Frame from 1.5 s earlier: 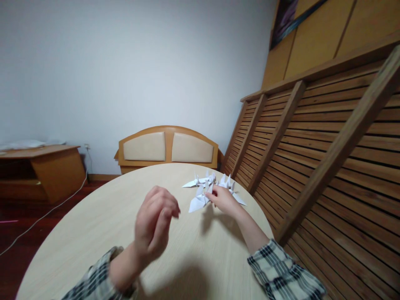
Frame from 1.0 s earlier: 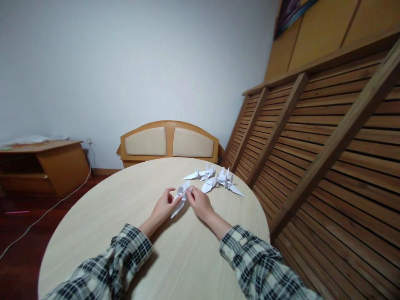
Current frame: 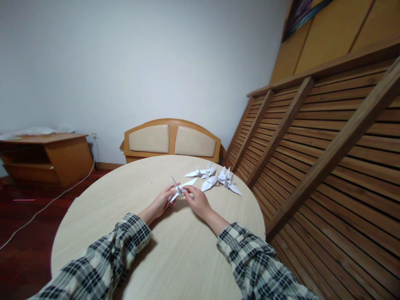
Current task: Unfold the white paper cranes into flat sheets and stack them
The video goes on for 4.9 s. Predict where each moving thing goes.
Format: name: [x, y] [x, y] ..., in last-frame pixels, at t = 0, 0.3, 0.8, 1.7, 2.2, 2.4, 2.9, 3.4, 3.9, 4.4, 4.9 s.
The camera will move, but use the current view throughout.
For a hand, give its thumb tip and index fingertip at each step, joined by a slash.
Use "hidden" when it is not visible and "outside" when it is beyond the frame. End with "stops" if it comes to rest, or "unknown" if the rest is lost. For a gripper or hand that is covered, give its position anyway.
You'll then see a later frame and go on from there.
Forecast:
white origami paper: [179, 191] [187, 183] [179, 188] [181, 187] [181, 192] [182, 192] [182, 188] [180, 187] [177, 194] stops
left hand: [179, 193]/[181, 185] [169, 180]/[173, 180] [183, 195]/[179, 193] [182, 193]/[184, 192] [180, 197]/[182, 195] [179, 198]/[182, 196] [179, 193]/[177, 186] [180, 193]/[180, 187] [177, 188]/[177, 187] [175, 187]/[174, 186] [173, 184]/[175, 190]
right hand: [185, 192]/[180, 190] [190, 187]/[188, 185] [185, 195]/[182, 193] [183, 194]/[185, 182] [187, 195]/[184, 194] [186, 196]/[185, 187] [185, 193]/[183, 187] [183, 194]/[183, 193] [180, 198]/[182, 186] [181, 195]/[178, 193] [182, 196]/[181, 192]

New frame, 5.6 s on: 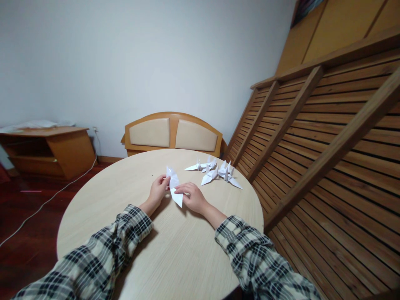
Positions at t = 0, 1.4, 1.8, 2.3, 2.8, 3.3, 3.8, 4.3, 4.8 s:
left hand: [172, 176]/[171, 178] [180, 181]/[179, 183] [180, 182]/[179, 182] [178, 180]/[178, 181] [174, 176]/[176, 178] [177, 178]/[177, 182] [180, 183]/[177, 182] [179, 183]/[177, 185] [180, 183]/[178, 187]
right hand: [183, 195]/[174, 195] [181, 186]/[179, 188] [189, 181]/[192, 173] [191, 181]/[191, 179] [177, 199]/[171, 197] [183, 184]/[184, 186] [183, 186]/[183, 187] [184, 183]/[184, 186] [186, 184]/[184, 183]

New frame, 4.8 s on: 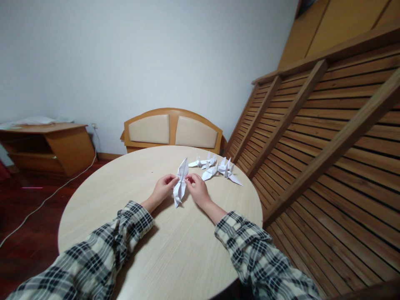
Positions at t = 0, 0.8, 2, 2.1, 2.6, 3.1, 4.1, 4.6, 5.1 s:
white origami paper: [181, 182] [181, 181] [180, 180] [180, 180] [180, 181] [182, 180] [172, 183] [172, 185] [170, 187]
right hand: [187, 180]/[185, 180] [187, 184]/[185, 178] [183, 181]/[184, 178] [184, 181]/[184, 177] [185, 180]/[186, 178] [191, 177]/[191, 174] [184, 184]/[180, 176] [182, 184]/[183, 172] [185, 181]/[185, 181]

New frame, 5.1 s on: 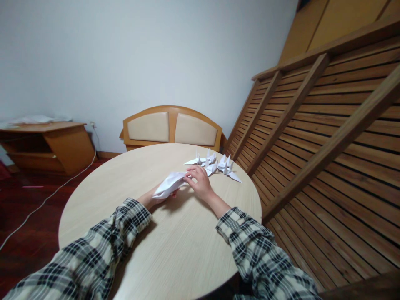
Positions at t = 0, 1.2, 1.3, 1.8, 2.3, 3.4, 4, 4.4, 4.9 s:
white origami paper: [170, 184] [180, 178] stops

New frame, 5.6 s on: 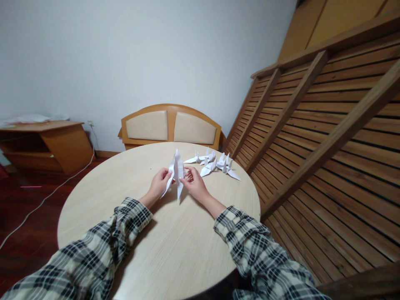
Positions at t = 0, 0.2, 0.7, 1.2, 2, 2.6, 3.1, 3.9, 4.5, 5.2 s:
white origami paper: [177, 173] [176, 173] [172, 171] [172, 175] [173, 175] [172, 176] [175, 172] [177, 181] [178, 186] [177, 186]
left hand: [175, 172]/[172, 175] [175, 172]/[172, 174] [170, 172]/[169, 172] [169, 175]/[170, 174] [167, 171]/[160, 177] [161, 165]/[157, 174] [156, 164]/[158, 171] [165, 170]/[163, 177] [173, 174]/[177, 170] [163, 166]/[161, 173]
right hand: [181, 179]/[183, 169] [181, 179]/[184, 167] [180, 183]/[178, 173] [191, 177]/[185, 175] [203, 170]/[195, 170] [189, 182]/[186, 183] [198, 172]/[192, 175] [193, 172]/[194, 167] [191, 177]/[190, 173] [192, 173]/[193, 171]

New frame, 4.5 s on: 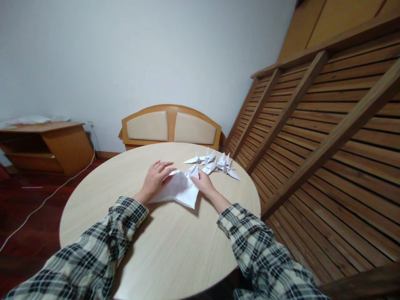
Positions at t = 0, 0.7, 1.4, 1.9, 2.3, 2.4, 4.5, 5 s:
white origami paper: [178, 187] [177, 187] [183, 182] [184, 170] [174, 162] [175, 162] [138, 164] [134, 164]
left hand: [172, 175]/[176, 171] [163, 166]/[161, 174] [164, 163]/[172, 169] [168, 167]/[168, 174] [157, 163]/[156, 172] [157, 163]/[157, 171] [148, 173]/[145, 173] [146, 175]/[144, 174]
right hand: [191, 177]/[190, 173] [192, 174]/[192, 171] [205, 163]/[203, 173] [207, 163]/[204, 168] [190, 174]/[189, 175] [192, 173]/[190, 174] unknown

